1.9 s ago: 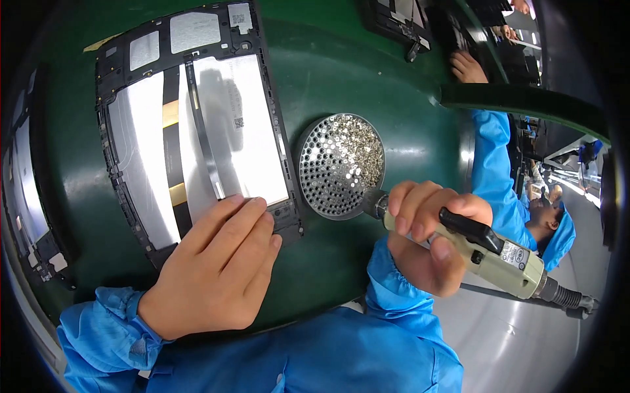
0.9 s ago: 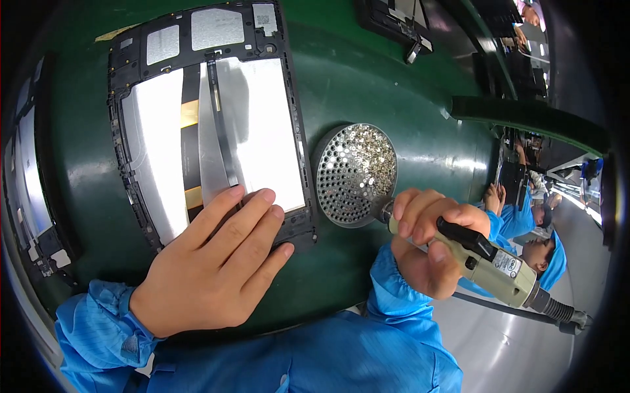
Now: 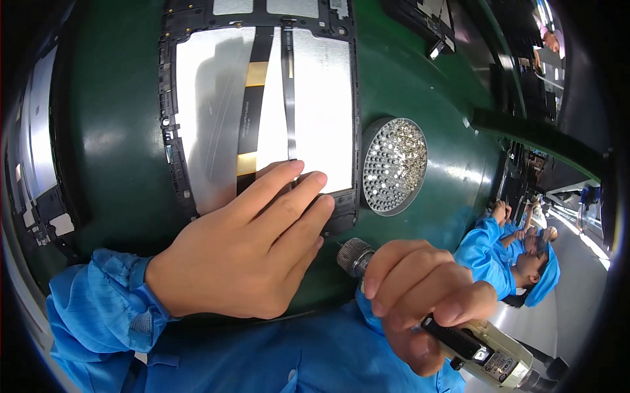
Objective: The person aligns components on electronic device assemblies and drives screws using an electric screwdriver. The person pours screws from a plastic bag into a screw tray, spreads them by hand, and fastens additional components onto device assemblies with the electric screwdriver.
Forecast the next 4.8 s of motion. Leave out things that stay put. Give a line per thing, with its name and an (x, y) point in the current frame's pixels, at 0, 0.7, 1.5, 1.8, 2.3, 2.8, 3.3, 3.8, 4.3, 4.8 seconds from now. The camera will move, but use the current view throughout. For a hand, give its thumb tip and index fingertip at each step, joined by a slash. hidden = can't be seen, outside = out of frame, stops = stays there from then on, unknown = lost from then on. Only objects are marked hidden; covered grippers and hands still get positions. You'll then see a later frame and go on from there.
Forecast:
beige electric screwdriver: (458, 334) (459, 340) (521, 259) (512, 246) (505, 230) (500, 207) (496, 192) (511, 205) (511, 214) (511, 220)
tablet assembly with silver plate: (261, 108) (261, 108) (283, 94) (280, 102) hidden hidden hidden hidden hidden hidden
tablet assembly with silver plate: (423, 16) (423, 16) (423, 16) (423, 16) (423, 16) (423, 16) outside (301, 98) (291, 170) (308, 128)
left hand: (304, 250)/(306, 235) (300, 242)/(303, 234) (291, 237)/(292, 233) (273, 243)/(287, 217) outside (144, 2)/outside outside (197, 196)/(215, 154) (254, 269)/(273, 243) (312, 267)/(326, 255)
right hand: (405, 353)/(446, 316) (390, 338)/(429, 301) (503, 257)/(528, 224) (495, 236)/(512, 210) (486, 211)/(501, 196) (485, 189)/(504, 173) (483, 175)/(495, 163) (494, 185)/(506, 170) (495, 192)/(507, 176) (494, 197)/(508, 178)

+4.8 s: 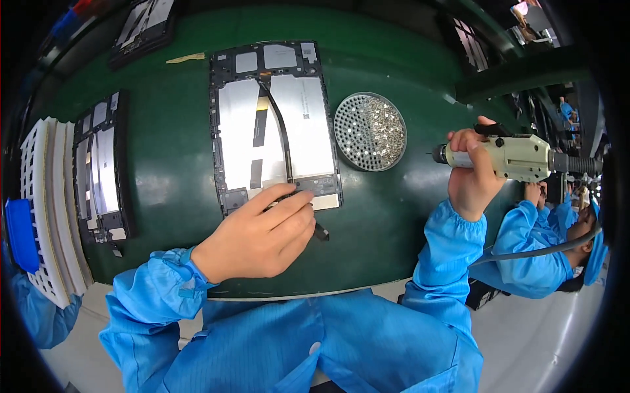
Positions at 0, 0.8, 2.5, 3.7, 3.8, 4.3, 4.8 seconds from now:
beige electric screwdriver: (504, 157) (507, 173) (452, 206) (424, 205) (425, 208) (464, 150) (444, 141)
left hand: (298, 235)/(305, 221) (311, 223)/(321, 206) (316, 222)/(309, 215) (307, 219)/(322, 206) (307, 219)/(322, 206) (298, 223)/(314, 209) (292, 228)/(309, 212)
right hand: (471, 140)/(480, 115) (477, 166)/(489, 126) (414, 233)/(451, 187) (370, 226)/(384, 183) (369, 227)/(382, 183) (438, 162)/(455, 115) (408, 155)/(421, 115)

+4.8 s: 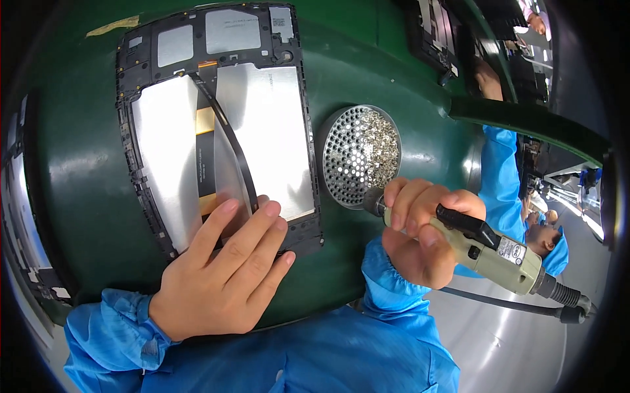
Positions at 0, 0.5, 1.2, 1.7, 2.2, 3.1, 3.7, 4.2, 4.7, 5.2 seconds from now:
beige electric screwdriver: (474, 246) (476, 311) (393, 369) (468, 338) (475, 312) (479, 297) (489, 278) (493, 261) (491, 258) (496, 271)
tablet assembly with silver plate: (219, 136) (219, 136) (219, 136) (219, 136) (219, 136) (223, 154) (183, 90) hidden hidden hidden
tablet assembly with silver plate: (434, 31) (434, 31) (434, 31) (434, 31) (434, 31) (434, 31) (434, 31) (434, 31) outside (196, 153)
left hand: (262, 272)/(283, 256) (265, 273)/(273, 262) (269, 274)/(268, 263) (278, 257)/(273, 246) (267, 266)/(264, 254) (259, 263)/(274, 247) (205, 215)/(216, 191) (294, 7)/outside outside (182, 265)/(198, 233)
right hand: (427, 238)/(459, 198) (445, 314)/(499, 273) (324, 343)/(360, 338) (415, 326)/(464, 303) (431, 306)/(466, 278) (447, 291)/(476, 257) (454, 270)/(483, 238) (459, 250)/(484, 224) (461, 246)/(485, 219) (468, 259)/(498, 228)

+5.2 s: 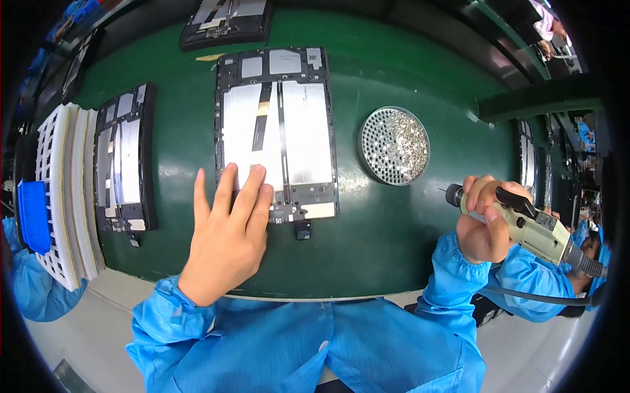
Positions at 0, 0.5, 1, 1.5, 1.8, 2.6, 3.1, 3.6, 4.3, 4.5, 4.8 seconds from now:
beige electric screwdriver: (522, 224) (509, 222) (507, 222) (502, 207) (491, 181) (471, 176) (432, 206) (426, 209) (485, 182) (481, 182) (480, 185)
left hand: (253, 220)/(271, 189) (292, 235)/(298, 225) (305, 231)/(314, 218) (305, 235)/(305, 225) (306, 236)/(303, 228) (320, 222)/(327, 205) stops
right hand: (491, 216)/(511, 179) (479, 220)/(500, 181) (471, 222)/(493, 180) (461, 206)/(485, 162) (448, 184)/(470, 146) (433, 177)/(454, 140) (390, 227)/(425, 186) (377, 231)/(401, 188) (448, 181)/(469, 140) (443, 179)/(464, 142) (441, 180)/(463, 144)

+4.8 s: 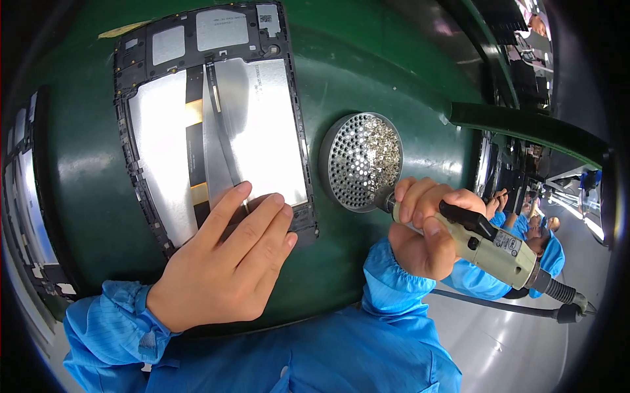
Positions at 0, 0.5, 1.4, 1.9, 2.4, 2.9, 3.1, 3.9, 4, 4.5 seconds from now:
beige electric screwdriver: (474, 246) (447, 346) (402, 358) (483, 293) (487, 279) (486, 260) (486, 259) (489, 263) (489, 264) (486, 268)
tablet assembly with silver plate: (215, 131) (215, 131) (215, 131) (215, 131) (217, 144) hidden hidden hidden hidden hidden
tablet assembly with silver plate: (31, 196) (31, 196) (31, 196) (31, 196) (31, 196) (31, 196) (31, 196) (190, 178) (220, 157) (223, 135)
left hand: (271, 256)/(281, 240) (258, 271)/(259, 259) (257, 277)/(256, 259) (259, 259)/(271, 243) (255, 256)/(255, 244) (136, 24)/(154, 2) (78, 66)/(76, 43) (164, 241)/(146, 196) (183, 222)/(167, 173) (264, 286)/(280, 275)
right hand: (430, 226)/(465, 192) (405, 346)/(459, 320) (322, 323)/(357, 313) (446, 283)/(483, 249) (450, 266)/(483, 237) (454, 245)/(481, 219) (458, 245)/(483, 220) (451, 249)/(478, 218) (452, 250)/(479, 218) (452, 259)/(483, 225)

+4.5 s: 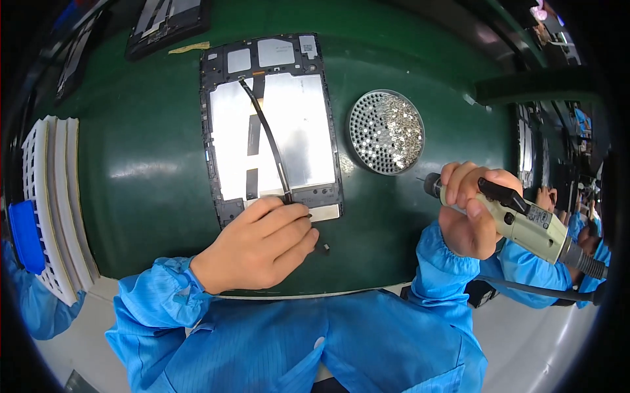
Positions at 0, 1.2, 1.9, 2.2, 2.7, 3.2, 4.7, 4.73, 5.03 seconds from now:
beige electric screwdriver: (512, 218) (508, 208) (486, 166) (486, 167) (478, 217) (425, 224) (494, 162) (494, 163) (499, 189)
left hand: (297, 245)/(311, 233) (304, 227)/(313, 214) (306, 216)/(321, 199) (307, 215)/(324, 199) (311, 213)/(323, 193) (313, 218)/(323, 198) (308, 214)/(321, 196) (307, 214)/(320, 196) (295, 222)/(305, 210)
right hand: (473, 211)/(497, 169) (467, 202)/(496, 156) (438, 166)/(462, 128) (438, 166)/(459, 130) (448, 231)/(494, 183) (375, 240)/(406, 196) (443, 157)/(468, 119) (443, 157)/(468, 120) (469, 186)/(502, 133)

